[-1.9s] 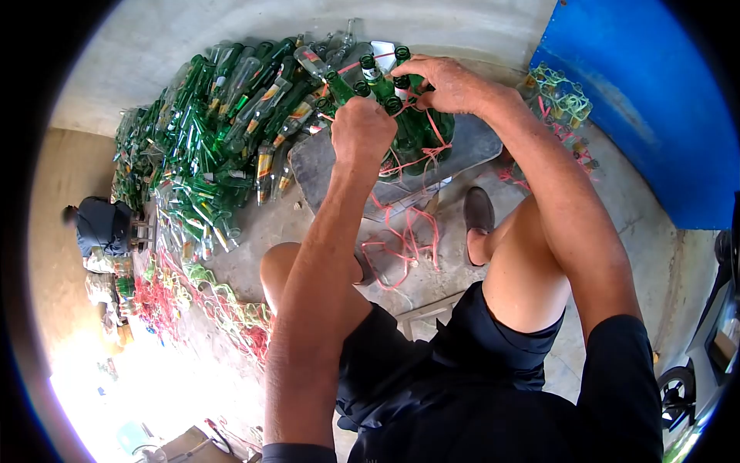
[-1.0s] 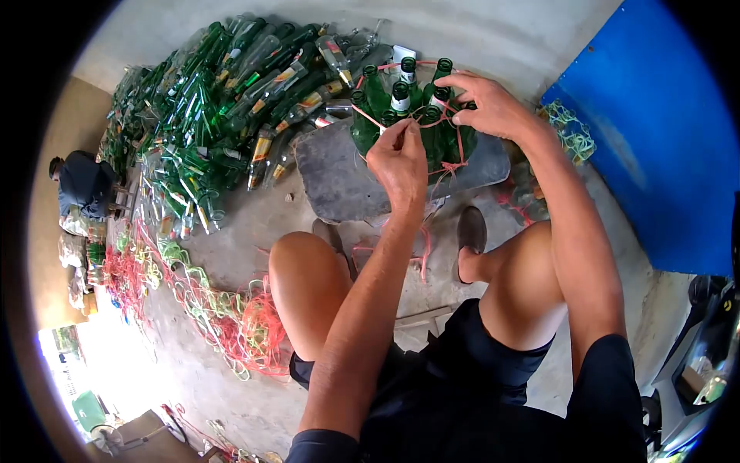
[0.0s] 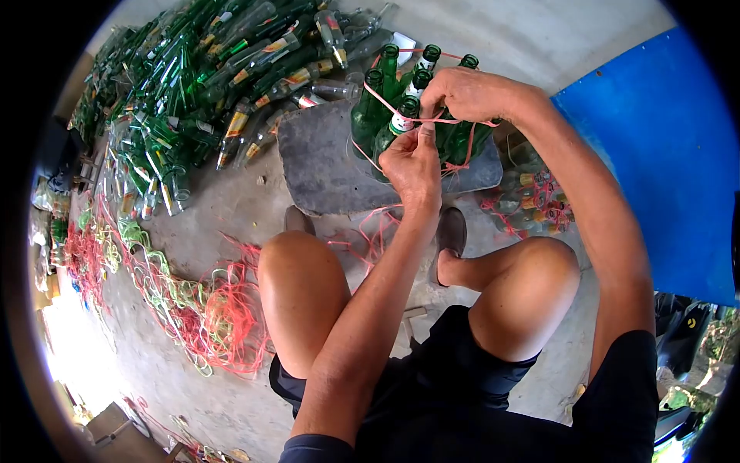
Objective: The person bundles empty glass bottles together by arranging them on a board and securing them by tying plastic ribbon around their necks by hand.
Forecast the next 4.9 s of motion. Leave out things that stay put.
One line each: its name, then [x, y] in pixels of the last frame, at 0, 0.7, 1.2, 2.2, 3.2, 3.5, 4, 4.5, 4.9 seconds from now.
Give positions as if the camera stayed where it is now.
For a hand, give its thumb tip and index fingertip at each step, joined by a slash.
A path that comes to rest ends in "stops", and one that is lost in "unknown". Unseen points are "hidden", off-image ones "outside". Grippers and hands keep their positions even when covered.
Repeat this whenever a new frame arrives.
pink plastic ribbon: [423, 120] [423, 120] [424, 118] [438, 113] stops
left hand: [426, 120]/[432, 134] [426, 118]/[434, 143] [427, 124]/[437, 145] [439, 116]/[446, 132] [443, 114]/[452, 126] [442, 115]/[452, 128] [442, 114]/[450, 127] [443, 115]/[451, 128] [440, 120]/[445, 130]
right hand: [454, 107]/[429, 119] [463, 108]/[428, 120] [463, 103]/[442, 110] [479, 92]/[486, 83] [483, 76]/[486, 80] [487, 80]/[491, 85] [481, 74]/[476, 78] [479, 77]/[483, 82] [471, 84]/[473, 89]

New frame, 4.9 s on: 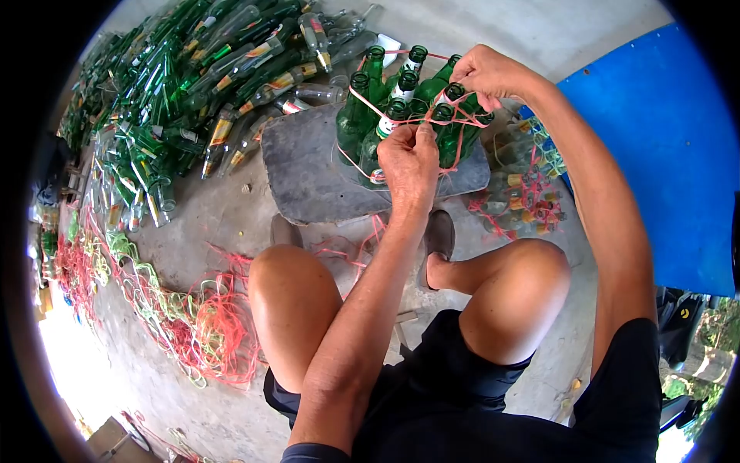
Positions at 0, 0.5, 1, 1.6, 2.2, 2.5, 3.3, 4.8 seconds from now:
bundle of green glass bottles: [409, 116] [412, 119] [410, 123] [423, 128] [421, 127] [423, 128] [416, 126] [408, 125]
pink plastic ribbon: [424, 119] [421, 126] [420, 126] [424, 124] [394, 119] [390, 119] [383, 120] [381, 119]
left hand: [428, 126]/[433, 135] [418, 135]/[416, 142] [415, 132]/[408, 139] [411, 106]/[400, 109] [397, 93]/[387, 90] [378, 101]/[376, 99] [378, 120]/[374, 120] [377, 122]/[373, 123]
right hand: [458, 87]/[460, 92] [461, 96]/[466, 78] [440, 119]/[449, 93] [446, 124]/[444, 111] [447, 127]/[442, 112] [451, 125]/[447, 109] [460, 120]/[460, 100] [419, 81]/[401, 84]

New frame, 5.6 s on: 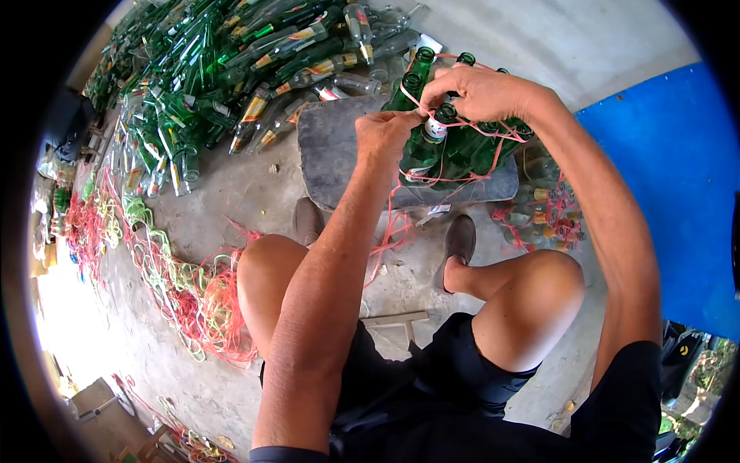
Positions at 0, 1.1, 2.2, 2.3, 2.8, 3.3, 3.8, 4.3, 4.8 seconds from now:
pink plastic ribbon: [429, 113] [436, 108] [432, 110] [431, 111] [430, 107] [428, 104] [437, 99] [421, 94] [415, 94]
left hand: [422, 112]/[419, 118] [430, 109]/[432, 116] [425, 111]/[425, 115] [422, 113]/[421, 115] [418, 107]/[417, 106] [415, 104]/[413, 108] [423, 68]/[404, 66] [411, 63]/[401, 62] [402, 77]/[397, 75]
right hand: [466, 107]/[432, 113] [482, 77]/[485, 78] [472, 77]/[464, 86] [472, 81]/[467, 87] [447, 125]/[475, 95] [439, 112]/[471, 88] [448, 116]/[470, 97] [449, 118]/[470, 100] [452, 120]/[474, 96]

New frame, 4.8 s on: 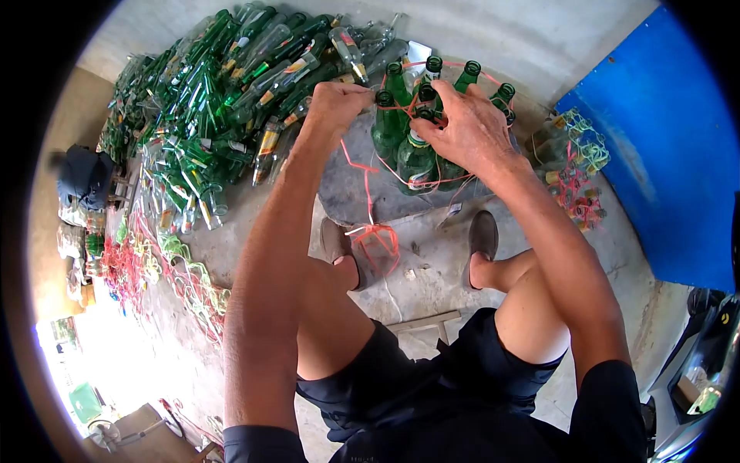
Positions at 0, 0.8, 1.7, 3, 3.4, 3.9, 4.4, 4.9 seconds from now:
pink plastic ribbon: [393, 106] [392, 116] [403, 142] [411, 147] [421, 150] [415, 143] [410, 140] [411, 138]
left hand: [376, 95]/[373, 93] [374, 105]/[374, 103] [392, 139]/[387, 135] [401, 143]/[399, 142] [412, 149]/[412, 147] [406, 146]/[406, 147] [407, 140]/[404, 143] [408, 139]/[405, 146]
right hand: [424, 125]/[440, 97] [500, 124]/[503, 103] [502, 91]/[488, 73] [453, 142]/[465, 127] [469, 142]/[471, 119] [440, 124]/[421, 131] [439, 127]/[408, 137] [441, 123]/[424, 134]

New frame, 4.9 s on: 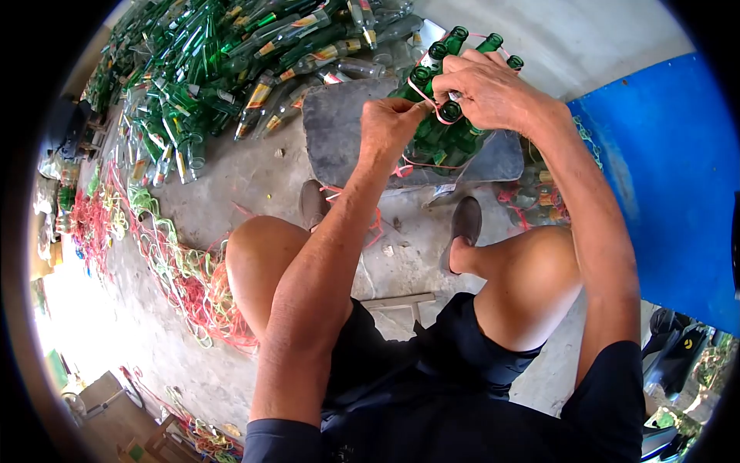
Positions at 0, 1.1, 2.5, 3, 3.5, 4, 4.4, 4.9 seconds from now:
pink plastic ribbon: [434, 106] [442, 100] [424, 100] [420, 94] [426, 92] [427, 89] [423, 91] [419, 87]
left hand: [430, 107]/[423, 114] [434, 102]/[440, 107] [423, 105]/[424, 107] [414, 96]/[411, 96] [412, 69]/[406, 69] [424, 54]/[420, 52] [412, 58]/[402, 57] [404, 66]/[399, 68]
right hand: [470, 98]/[450, 105] [489, 73]/[495, 72] [490, 74]/[475, 73] [441, 114]/[449, 94] [444, 115]/[452, 101] [445, 116]/[455, 102] [446, 117]/[455, 104] [475, 124]/[486, 97]

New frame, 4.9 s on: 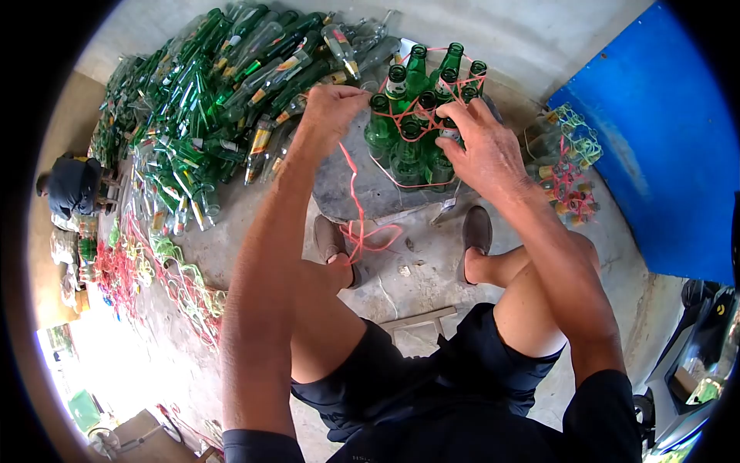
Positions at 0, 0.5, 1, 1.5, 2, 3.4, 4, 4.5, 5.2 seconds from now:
pink plastic ribbon: [391, 116] [390, 119] [398, 136] [400, 135] [400, 132] [403, 122] [410, 115] stops
left hand: [372, 99]/[369, 101] [368, 105]/[371, 105] [391, 136]/[390, 133] [394, 134]/[395, 130] [392, 132]/[390, 129] [401, 119]/[403, 122] [399, 123]/[409, 120] [401, 123]/[411, 117] [398, 121]/[401, 120]
right hand: [445, 141]/[448, 113] [451, 133]/[452, 113] [473, 116]/[463, 99] [480, 111]/[460, 90] [425, 106]/[407, 107] [423, 112]/[428, 110] [450, 102]/[465, 96] [452, 88]/[466, 86] [447, 83]/[443, 83]

